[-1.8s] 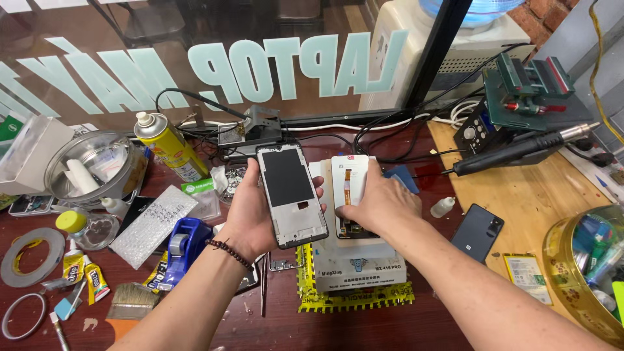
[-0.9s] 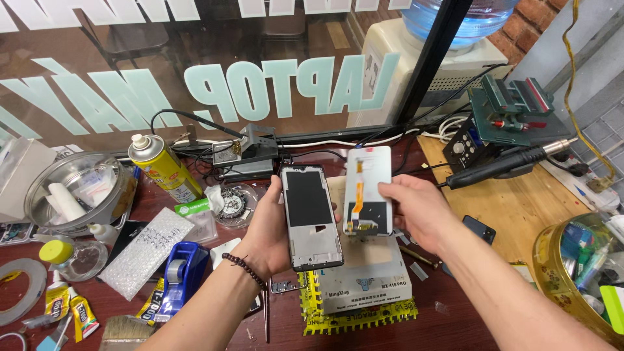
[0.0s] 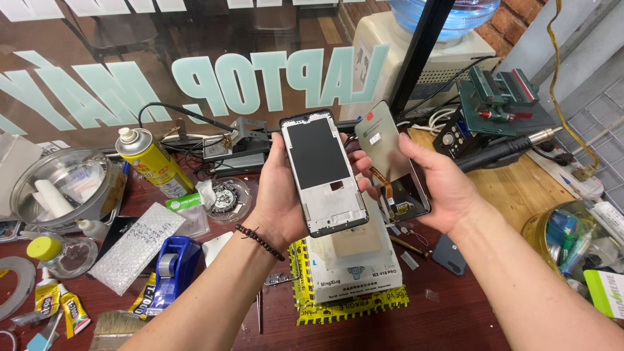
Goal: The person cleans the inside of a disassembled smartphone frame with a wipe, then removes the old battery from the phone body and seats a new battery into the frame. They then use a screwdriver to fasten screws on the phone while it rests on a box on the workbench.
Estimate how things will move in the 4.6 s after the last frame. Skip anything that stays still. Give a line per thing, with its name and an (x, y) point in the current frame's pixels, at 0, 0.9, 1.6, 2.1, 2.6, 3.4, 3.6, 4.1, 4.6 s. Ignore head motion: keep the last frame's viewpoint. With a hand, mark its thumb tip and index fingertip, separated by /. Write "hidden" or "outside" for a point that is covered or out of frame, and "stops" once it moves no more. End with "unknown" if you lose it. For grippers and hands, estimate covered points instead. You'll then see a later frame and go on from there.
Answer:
smartphone frame with circuit board: (324, 174) (305, 165) (309, 168) (330, 167) (342, 172) (343, 172) (343, 172) (340, 173) (336, 173)
replacement screen with orange flex cable: (392, 164) (368, 162) (359, 176) (358, 175) (353, 172) (348, 170) (347, 170) (343, 171) (340, 171)
left hand: (272, 127)/(348, 135) (257, 127)/(308, 143) (261, 129)/(313, 142) (297, 127)/(332, 147) (314, 131)/(337, 154) (314, 135)/(336, 155) (314, 133)/(330, 157) (311, 134)/(329, 158) (306, 138)/(329, 159)
right hand: (401, 134)/(362, 144) (365, 147)/(346, 153) (354, 170)/(338, 157) (356, 168)/(338, 158) (349, 166)/(338, 149) (341, 166)/(342, 142) (339, 167)/(341, 143) (334, 169)/(331, 148) (328, 168)/(329, 150)

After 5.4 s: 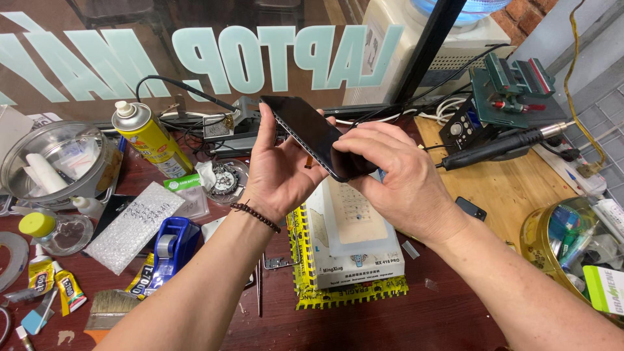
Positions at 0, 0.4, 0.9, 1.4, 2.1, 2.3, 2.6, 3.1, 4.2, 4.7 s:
smartphone frame with circuit board: (312, 148) (313, 163) (303, 167) (335, 154) (348, 198) (348, 200) (355, 202) (356, 194) stops
replacement screen with orange flex cable: (318, 137) (322, 152) (311, 155) (337, 153) hidden hidden hidden hidden hidden hidden
left hand: (258, 107)/(317, 116) (272, 115)/(327, 119) (260, 120)/(321, 121) (309, 106)/(331, 137) (343, 174)/(344, 174) (341, 178)/(342, 177) (346, 183)/(344, 180) (355, 185)/(354, 184) (349, 181)/(346, 174) (351, 181)/(345, 174)
right hand: (348, 181)/(340, 144) (309, 195)/(319, 120) (287, 200)/(307, 130) (333, 174)/(334, 136) (393, 181)/(390, 175) (384, 178)/(382, 173) (362, 179)/(361, 164) (377, 171)/(374, 164) (370, 181)/(362, 172) (371, 179)/(360, 168)

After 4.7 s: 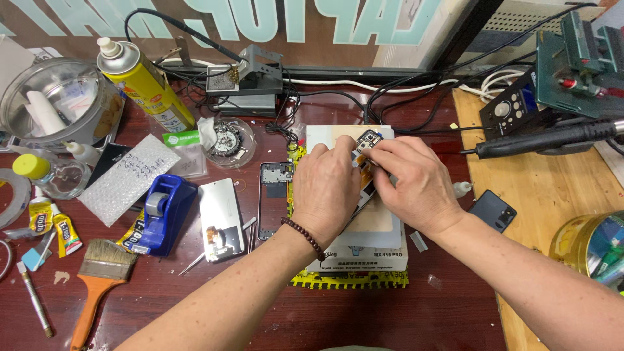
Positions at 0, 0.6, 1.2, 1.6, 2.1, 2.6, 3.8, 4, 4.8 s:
left hand: (353, 167)/(347, 158) (354, 167)/(347, 160) (339, 194)/(340, 186) (349, 184)/(350, 175) (359, 180)/(357, 165) (370, 192)/(356, 165) (346, 196)/(342, 179) (331, 164)/(324, 144) (380, 192)/(373, 186)
right hand: (378, 168)/(367, 152) (381, 173)/(367, 158) (384, 170)/(367, 157) (385, 170)/(366, 158) (381, 169)/(369, 157) (383, 167)/(368, 154) (386, 175)/(363, 160) (429, 150)/(433, 131) (423, 207)/(424, 201)

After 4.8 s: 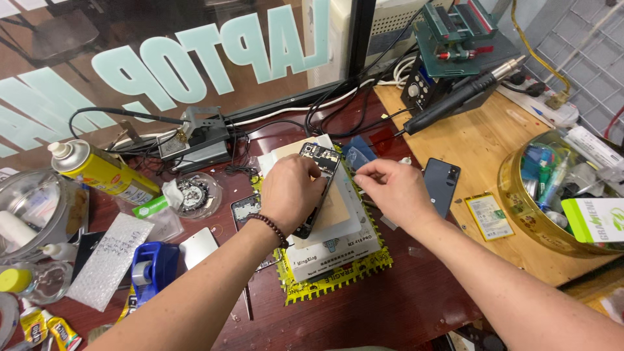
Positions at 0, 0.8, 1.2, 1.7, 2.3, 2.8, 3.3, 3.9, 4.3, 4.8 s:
smartphone frame with circuit board: (312, 188) (312, 188) (312, 188) (312, 188) (312, 188) (311, 173) stops
metal tweezers: hidden hidden hidden hidden (279, 153) (351, 157) (345, 162) (339, 161) (343, 164) (350, 158)
left hand: (322, 179)/(316, 177) (306, 174)/(307, 171) (262, 178)/(263, 180) (243, 270)/(232, 277) (278, 159)/(279, 165) (336, 199)/(282, 163) (331, 194)/(290, 167) stops
right hand: (362, 179)/(363, 175) (373, 155)/(370, 153) (386, 192)/(385, 187) (365, 179)/(362, 175) (316, 140)/(301, 131) (352, 164)/(340, 155) (351, 167)/(338, 161) (345, 162)/(336, 159) (350, 165)/(342, 161) (343, 162)/(341, 157)

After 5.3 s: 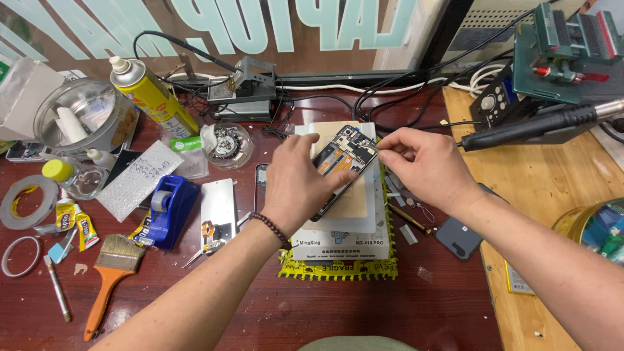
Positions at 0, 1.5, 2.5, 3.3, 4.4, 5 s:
smartphone frame with circuit board: (339, 168) (303, 221) stops
white phone battery with yellow edges: (519, 276) (519, 276) (519, 276) (519, 276) (519, 270) (445, 170)
metal tweezers: (390, 150) hidden hidden (435, 252) (420, 274) (420, 274)
small black phone component: (374, 147) (277, 205) (282, 189) (294, 203) (339, 162) hidden
left hand: (351, 173)/(315, 136) (264, 193)/(270, 198) (275, 183)/(286, 190) (287, 195)/(289, 192) (339, 166)/(339, 166) (419, 142)/(425, 149)
right hand: (379, 154)/(380, 147) (288, 217)/(292, 209) (366, 175)/(369, 172) (433, 227)/(438, 228) (501, 263)/(525, 265) (501, 157)/(455, 150)

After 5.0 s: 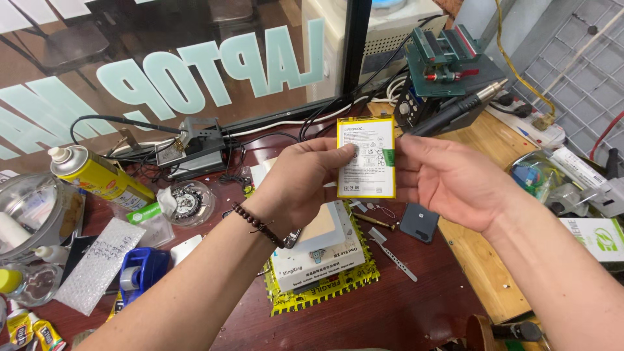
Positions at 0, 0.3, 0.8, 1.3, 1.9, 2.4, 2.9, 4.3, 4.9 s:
white phone battery with yellow edges: (366, 158) (350, 156) (343, 148) (367, 119) (375, 144) (394, 152) (446, 155) (499, 135) (496, 143)
left hand: (351, 147)/(358, 150) (344, 148)/(350, 153) (333, 118)/(339, 133) (314, 112)/(342, 125) (354, 155)/(382, 150) (387, 157)/(398, 160) (421, 160)/(432, 160) (452, 151)/(446, 160) (468, 172)/(460, 162)
right hand: (408, 141)/(379, 145) (380, 154)/(366, 150) (370, 141)/(360, 137) (393, 124)/(387, 110) (409, 131)/(399, 129) (419, 143)/(415, 132) (456, 146)/(453, 136) (501, 131)/(492, 126) (492, 139)/(493, 136)

